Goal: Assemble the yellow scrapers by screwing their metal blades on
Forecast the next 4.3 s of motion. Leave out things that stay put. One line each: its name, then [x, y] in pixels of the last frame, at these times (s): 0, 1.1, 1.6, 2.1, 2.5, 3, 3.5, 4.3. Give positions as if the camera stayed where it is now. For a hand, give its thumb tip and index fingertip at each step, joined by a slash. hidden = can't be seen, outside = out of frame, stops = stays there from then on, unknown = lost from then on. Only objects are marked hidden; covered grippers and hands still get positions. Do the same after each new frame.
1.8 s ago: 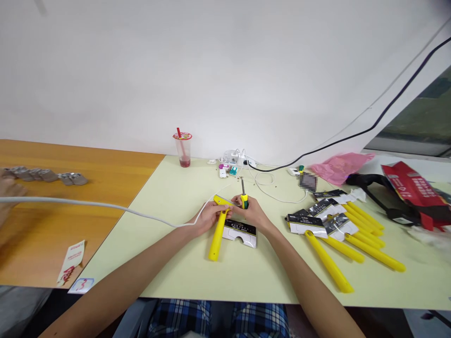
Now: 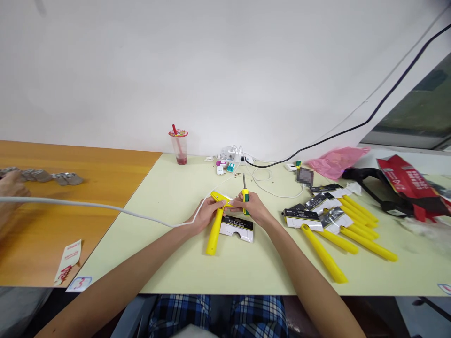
yellow scraper: [215, 223] [220, 214] [219, 215] [219, 215] [219, 212] [220, 208] [218, 214] [218, 217]
yellow and green screwdriver: [245, 193] [250, 192] [250, 193] [250, 192] [253, 190] [259, 188] [255, 188] [253, 189]
left hand: [230, 202]/[227, 203] [232, 212]/[228, 189] [231, 211]/[227, 189] [229, 213]/[231, 198] [225, 210]/[235, 194] [229, 202]/[229, 182] [226, 206]/[226, 191] [229, 208]/[227, 196]
right hand: [228, 205]/[243, 200] [233, 197]/[246, 197] [233, 198]/[245, 197] [232, 198]/[244, 196] [234, 194]/[247, 194] [243, 183]/[248, 191] [236, 191]/[249, 195] [233, 193]/[248, 196]

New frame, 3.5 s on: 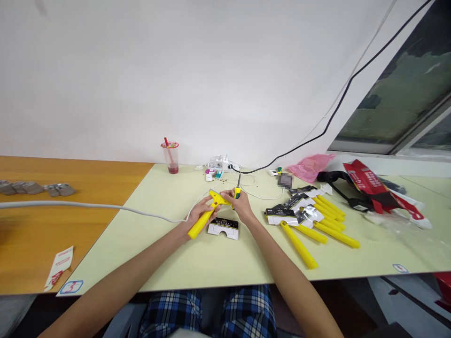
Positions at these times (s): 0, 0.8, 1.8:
right hand: [221, 193]/[233, 197] [219, 196]/[233, 199] [228, 187]/[235, 196]

